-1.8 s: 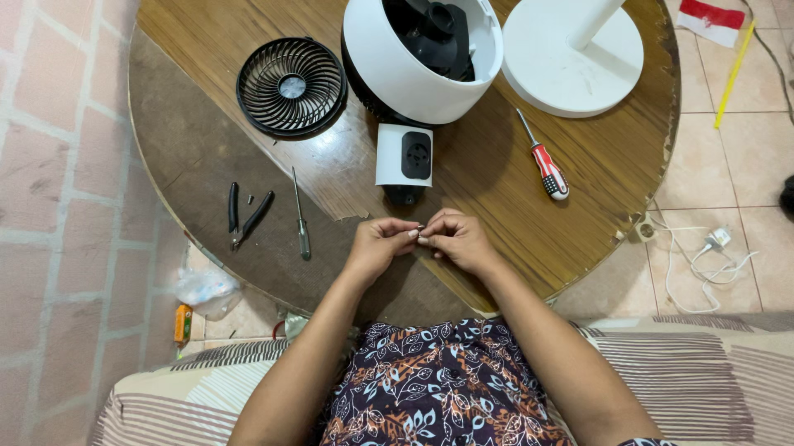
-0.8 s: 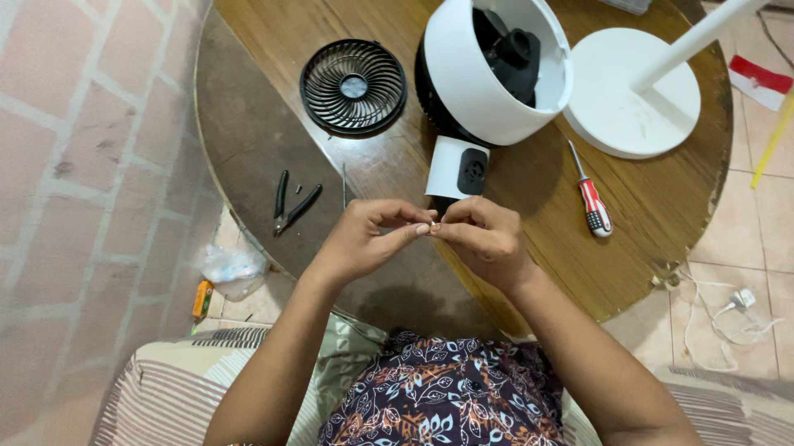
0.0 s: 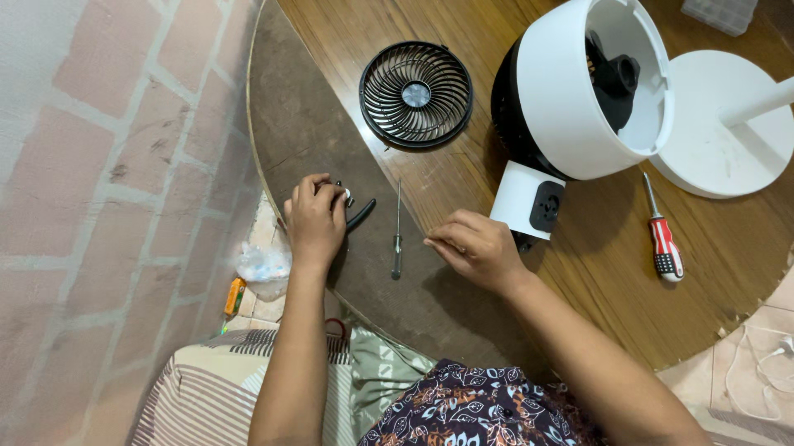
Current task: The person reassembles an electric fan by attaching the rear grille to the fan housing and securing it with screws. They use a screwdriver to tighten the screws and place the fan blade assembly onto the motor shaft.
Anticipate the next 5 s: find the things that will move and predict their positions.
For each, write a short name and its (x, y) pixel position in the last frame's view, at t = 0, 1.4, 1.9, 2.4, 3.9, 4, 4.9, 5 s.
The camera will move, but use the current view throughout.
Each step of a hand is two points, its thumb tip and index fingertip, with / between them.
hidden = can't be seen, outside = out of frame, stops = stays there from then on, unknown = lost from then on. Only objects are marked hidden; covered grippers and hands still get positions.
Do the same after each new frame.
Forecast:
black and white fan head: (577, 105) (579, 125) (583, 128) (585, 127) (598, 123) stops
black round plastic cap: (526, 243) (524, 259) (548, 274) (546, 279) (442, 193) (437, 182) (351, 136) (350, 132)
tiny dark screw: (426, 242) (395, 158) stops
left hand: (343, 198)/(339, 193) (530, 269)/(519, 206) (540, 295)/(537, 228) (538, 305)/(535, 228) (395, 206)/(388, 165) (380, 194)/(375, 158) (349, 161)/(328, 137) (351, 158)/(327, 135)
right hand: (429, 242)/(435, 234) (519, 259)/(567, 224) (553, 275)/(587, 239) (546, 289)/(591, 247) (458, 225)/(460, 207) (451, 215)/(453, 196) (406, 158)/(400, 136) (415, 161)/(411, 140)

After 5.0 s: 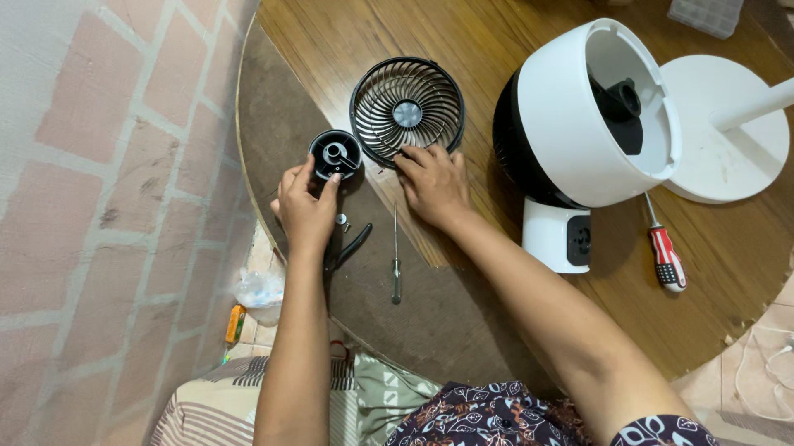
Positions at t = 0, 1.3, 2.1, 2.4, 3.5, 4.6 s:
black and white fan head: (583, 128) (583, 128) (583, 128) (571, 129) (564, 140) (518, 155)
black spiral fan grille: (407, 113) (417, 104) (427, 118) stops
left hand: (338, 180)/(313, 159) (333, 183)/(315, 164) (416, 216)/(399, 187) (510, 264)/(487, 220) (540, 266)/(506, 221) (513, 264)/(470, 229)
right hand: (403, 179)/(398, 158) (386, 187)/(373, 169) (483, 233)/(484, 217) (567, 246)/(604, 222) (572, 253)/(671, 210) (528, 273)/(595, 225)

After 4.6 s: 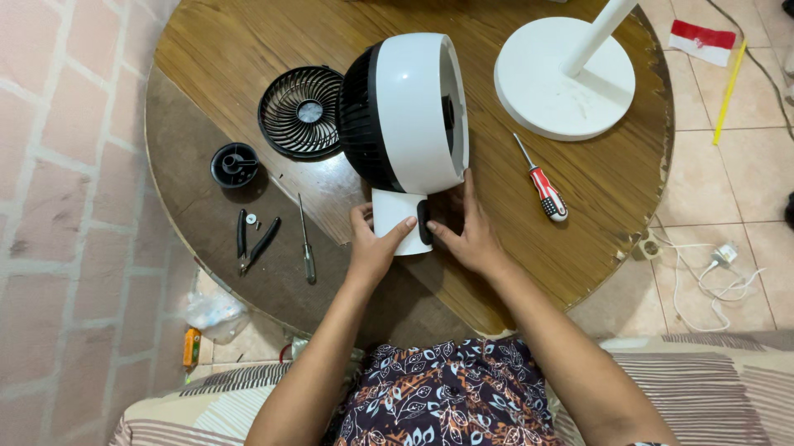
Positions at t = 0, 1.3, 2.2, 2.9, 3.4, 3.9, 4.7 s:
black and white fan head: (402, 128) (440, 144) (433, 152) (415, 147) (420, 156) (418, 158) (407, 167)
left hand: (411, 219)/(375, 202) (399, 234)/(377, 181) (390, 234)/(382, 179) (377, 228)/(366, 202) (403, 249)/(417, 229) (408, 225)/(407, 180) (426, 216)/(420, 176)
right hand: (430, 226)/(472, 168) (439, 220)/(513, 175) (446, 229)/(500, 185) (451, 201)/(488, 160) (434, 219)/(484, 171) (441, 231)/(480, 164) (475, 217)/(470, 154)

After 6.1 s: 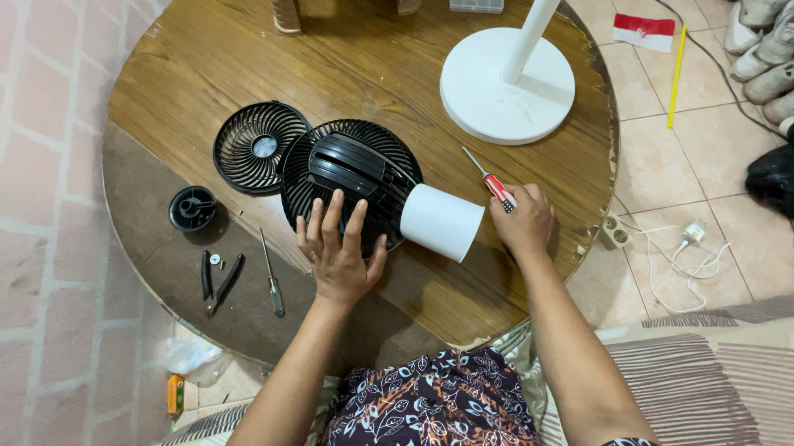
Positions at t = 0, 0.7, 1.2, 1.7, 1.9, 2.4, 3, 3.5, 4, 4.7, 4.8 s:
flag-patterned screwdriver: (495, 186) (466, 181) (354, 240) (314, 247) (316, 246) (308, 244) (303, 242) (304, 250) (313, 242) stops
left hand: (381, 234)/(362, 202) (374, 235)/(364, 202) (374, 236)/(367, 204) (371, 237)/(369, 207) (376, 237)/(368, 205) (366, 240)/(368, 205) (376, 241)/(367, 208) (387, 244)/(382, 213) (383, 237)/(378, 222) stops
right hand: (494, 199)/(503, 189) (480, 175)/(519, 149) (392, 226)/(404, 185) (364, 241)/(374, 196) (363, 246)/(378, 201) (367, 238)/(358, 192) (367, 231)/(367, 190) (380, 234)/(363, 207) (375, 215)/(382, 196) (371, 221)/(378, 200) (375, 221)/(377, 203)

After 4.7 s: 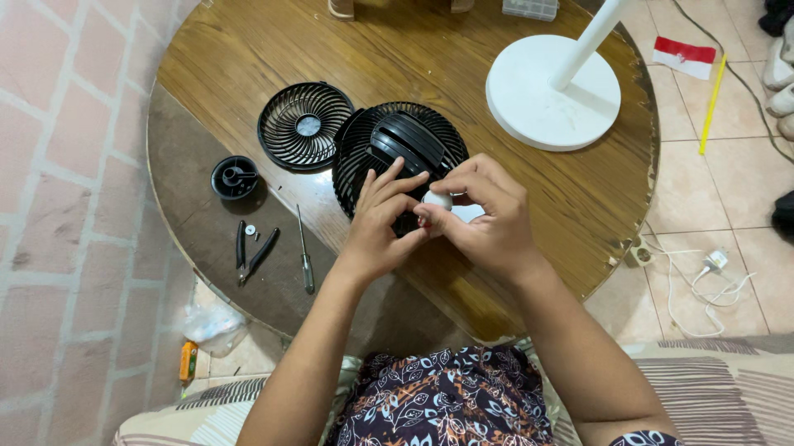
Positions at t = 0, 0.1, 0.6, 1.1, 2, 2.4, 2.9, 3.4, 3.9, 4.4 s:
left hand: (427, 229)/(417, 215) (430, 230)/(421, 213) (426, 225)/(415, 217) (429, 229)/(422, 213) (430, 225)/(418, 212) (430, 224)/(423, 209) (429, 225)/(426, 205) (431, 228)/(427, 201) (433, 226)/(421, 213) (431, 225)/(422, 211)
right hand: (425, 207)/(435, 187) (429, 207)/(433, 190) (424, 207)/(433, 180) (432, 207)/(420, 188) (422, 211)/(429, 184) (434, 200)/(420, 177) (442, 196)/(426, 180) (433, 202)/(428, 186) (424, 209)/(434, 192) (432, 210)/(426, 182)

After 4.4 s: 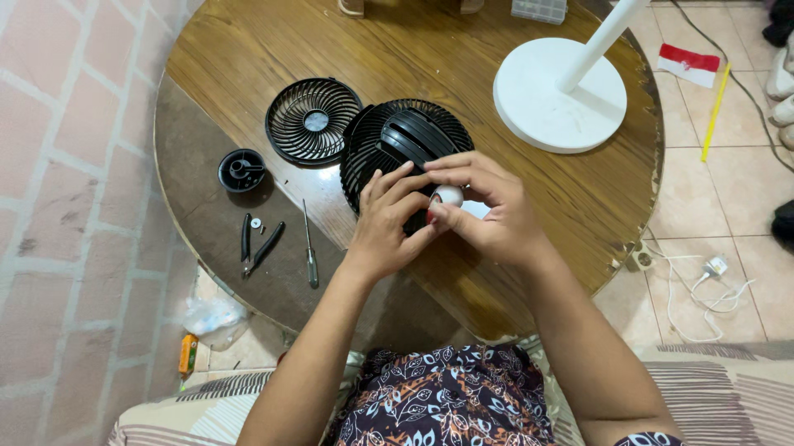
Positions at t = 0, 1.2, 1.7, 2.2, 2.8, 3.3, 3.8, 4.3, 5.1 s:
flag-patterned screwdriver: (443, 202) (443, 200) (442, 202) (440, 205) (439, 200) (436, 199) (440, 199) (478, 185) (496, 183)
left hand: (437, 225)/(428, 211) (437, 227)/(429, 208) (435, 226)/(429, 210) (434, 225)/(430, 207) (432, 223)/(427, 214) (433, 224)/(425, 218) (429, 221)/(422, 216) (409, 220)/(421, 212) (412, 212)/(407, 223)
right hand: (441, 210)/(436, 182) (432, 213)/(433, 175) (444, 214)/(431, 173) (451, 201)/(437, 182) (447, 204)/(439, 172) (446, 207)/(442, 170) (433, 216)/(436, 174) (477, 194)/(491, 152) (518, 183)/(514, 165)

